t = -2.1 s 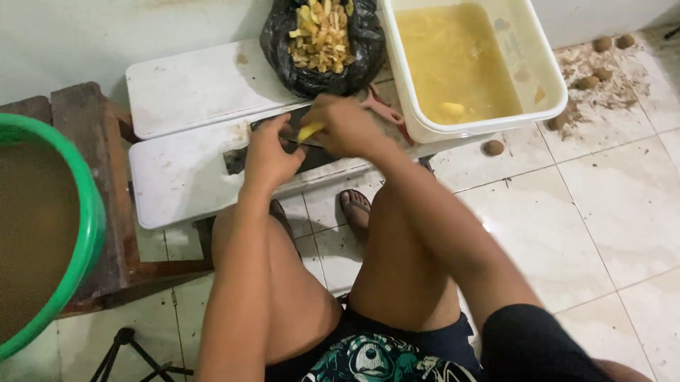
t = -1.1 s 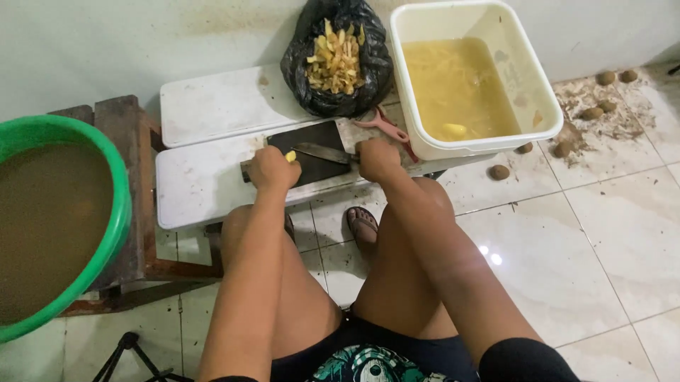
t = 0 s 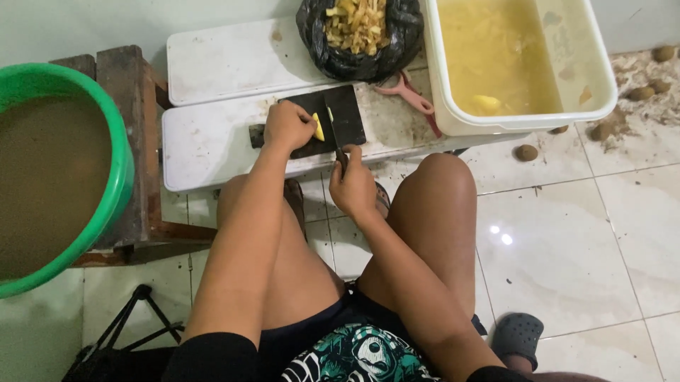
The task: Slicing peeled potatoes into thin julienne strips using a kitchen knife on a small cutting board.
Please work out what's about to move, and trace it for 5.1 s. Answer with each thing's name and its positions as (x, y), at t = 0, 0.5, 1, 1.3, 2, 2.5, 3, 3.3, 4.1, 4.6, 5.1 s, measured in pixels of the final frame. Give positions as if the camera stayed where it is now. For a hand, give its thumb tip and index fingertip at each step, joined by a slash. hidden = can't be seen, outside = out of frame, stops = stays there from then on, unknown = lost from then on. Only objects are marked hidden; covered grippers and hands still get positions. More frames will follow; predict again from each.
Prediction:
kitchen knife with wooden handle: (336, 138) (322, 137) (355, 103) (359, 93) (358, 90) (336, 84) (322, 103) (330, 155) stops
small potato sliver: hidden hidden (347, 73) (353, 63) (395, 41) hidden hidden hidden hidden hidden hidden
left hand: (312, 123)/(313, 123) (314, 120)/(310, 119) (334, 89)/(338, 93) (350, 94)/(348, 91) (354, 87)/(352, 85) (329, 80)/(323, 74) (314, 95)/(309, 95) (303, 120)/(308, 118) stops
right hand: (340, 165)/(345, 151) (328, 167)/(327, 145) (364, 150)/(357, 125) (365, 137)/(382, 110) (386, 49)/(387, 51) (463, 44)/(480, 33) (332, 133)/(338, 121) (335, 172)/(340, 169) (329, 172)/(334, 167) stops

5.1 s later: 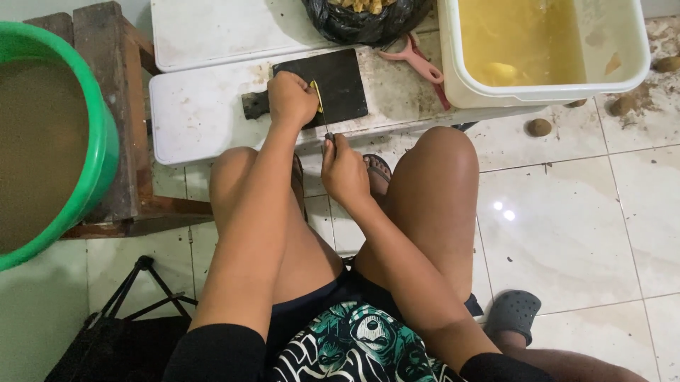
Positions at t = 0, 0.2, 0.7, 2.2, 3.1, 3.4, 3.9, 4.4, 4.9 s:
kitchen knife with wooden handle: (325, 122) (327, 129) (328, 128) (324, 127) (327, 128) (323, 120) (325, 121) (325, 113) (337, 113)
left hand: (305, 92)/(304, 90) (307, 89)/(309, 97) (306, 88)/(306, 90) (307, 89)/(308, 97) (307, 88)/(307, 90) (307, 87)/(307, 91) (306, 86)/(307, 90) (308, 90)/(309, 95) (328, 73)/(314, 72)
right hand: (327, 145)/(333, 142) (331, 151)/(333, 155) (335, 158)/(338, 156) (327, 149)/(329, 157) (336, 161)/(337, 174) (329, 145)/(333, 160) (334, 148)/(334, 164) (331, 142)/(331, 152) (340, 146)/(347, 139)

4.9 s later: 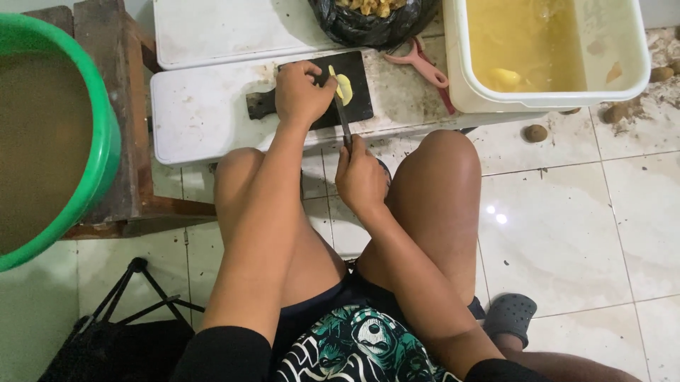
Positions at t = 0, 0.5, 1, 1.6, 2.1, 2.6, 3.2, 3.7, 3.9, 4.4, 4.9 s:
kitchen knife with wooden handle: (343, 117) (340, 123) (335, 127) (326, 128) (326, 129) (325, 126) (331, 136) (342, 124) (348, 121) (342, 125) (337, 128)
left hand: (335, 77)/(320, 76) (336, 79)/(311, 65) (304, 92)/(308, 101) (304, 94)/(305, 98) (306, 95)/(307, 96) (311, 96)/(308, 101) (311, 97)/(313, 99) (316, 85)/(311, 86) (327, 83)/(312, 76) (341, 84)/(313, 78) (302, 78)/(305, 91)
right hand: (346, 150)/(353, 143) (344, 157)/(356, 137) (342, 155)/(345, 145) (330, 157)/(337, 145) (328, 157)/(335, 145) (326, 151)/(328, 152) (338, 171)/(338, 176) (347, 164)/(357, 149) (351, 159)/(361, 142) (347, 164)/(356, 143) (342, 154)/(346, 145)

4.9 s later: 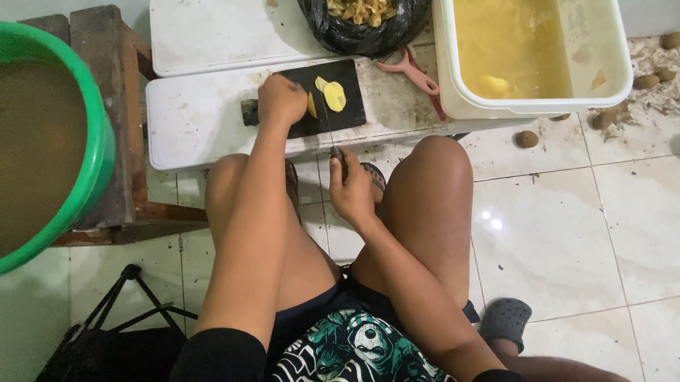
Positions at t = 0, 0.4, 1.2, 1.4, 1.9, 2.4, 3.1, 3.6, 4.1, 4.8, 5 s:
left hand: (297, 85)/(300, 98) (306, 109)/(308, 109) (297, 107)/(300, 107) (296, 108)/(300, 107) (298, 106)/(303, 111) (301, 111)/(304, 110) (299, 108)/(300, 109) (298, 109)/(299, 107) (298, 108)/(302, 116) (300, 119)/(299, 120) (297, 110)/(298, 109)

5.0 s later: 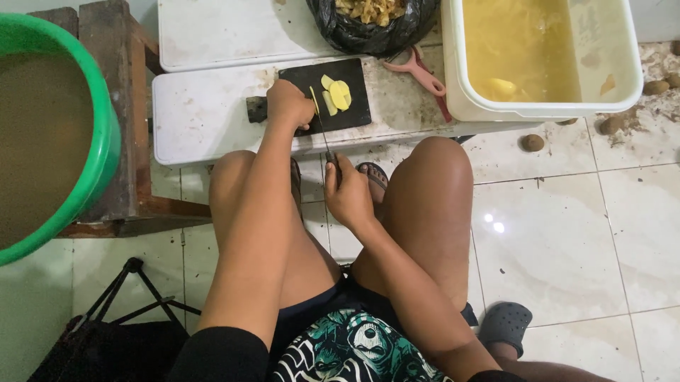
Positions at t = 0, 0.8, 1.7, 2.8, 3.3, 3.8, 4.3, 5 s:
kitchen knife with wooden handle: (323, 135) (322, 134) (346, 118) (351, 127) (348, 127) (358, 113) (314, 86) (303, 69)
peeled potato wedge: (501, 86) (501, 86) (501, 86) (501, 86) (501, 86) (501, 86) (500, 68) (498, 47)
left hand: (302, 108)/(303, 107) (304, 105)/(305, 108) (307, 84)/(296, 83) (308, 105)/(312, 105) (314, 92)/(315, 86) (339, 89)/(335, 98) (319, 85)/(308, 83) (300, 67)/(303, 66)
right hand: (330, 164)/(336, 155) (327, 162)/(334, 153) (354, 161)/(360, 141) (357, 153)/(358, 141) (353, 155)/(353, 144) (356, 150)/(366, 132) (452, 77)/(449, 65) (495, 59)/(501, 67)

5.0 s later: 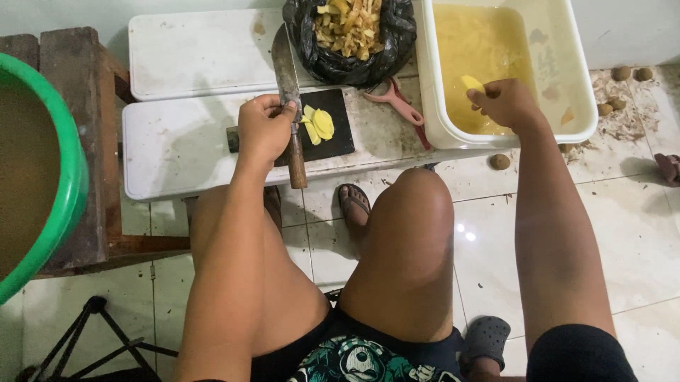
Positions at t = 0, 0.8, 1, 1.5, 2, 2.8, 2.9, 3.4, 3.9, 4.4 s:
kitchen knife with wooden handle: (290, 106) (261, 96) (257, 94) (263, 99) (266, 99) (314, 161) (309, 160) (297, 158) stops
peeled potato wedge: (473, 85) (302, 115) (281, 140) (281, 140) (281, 140) (285, 138) (287, 137) (288, 142) stops
bunch of thin potato slices: (319, 124) (319, 124) (315, 122) (307, 117) (317, 117) (324, 115) stops
left hand: (288, 104)/(290, 102) (260, 88)/(267, 89) (257, 86)/(264, 90) (264, 96)/(267, 96) (262, 93)/(263, 93) (278, 134)/(275, 128) (280, 133)/(274, 133) (283, 142)/(275, 139) (281, 132)/(279, 134) (282, 133)/(279, 134)
right hand: (469, 94)/(475, 101) (316, 120)/(310, 107) (299, 134)/(278, 137) (311, 138)/(293, 125) (304, 99)/(301, 92) (317, 194)/(315, 200) (314, 192)/(321, 184) (307, 186)/(310, 177) stops

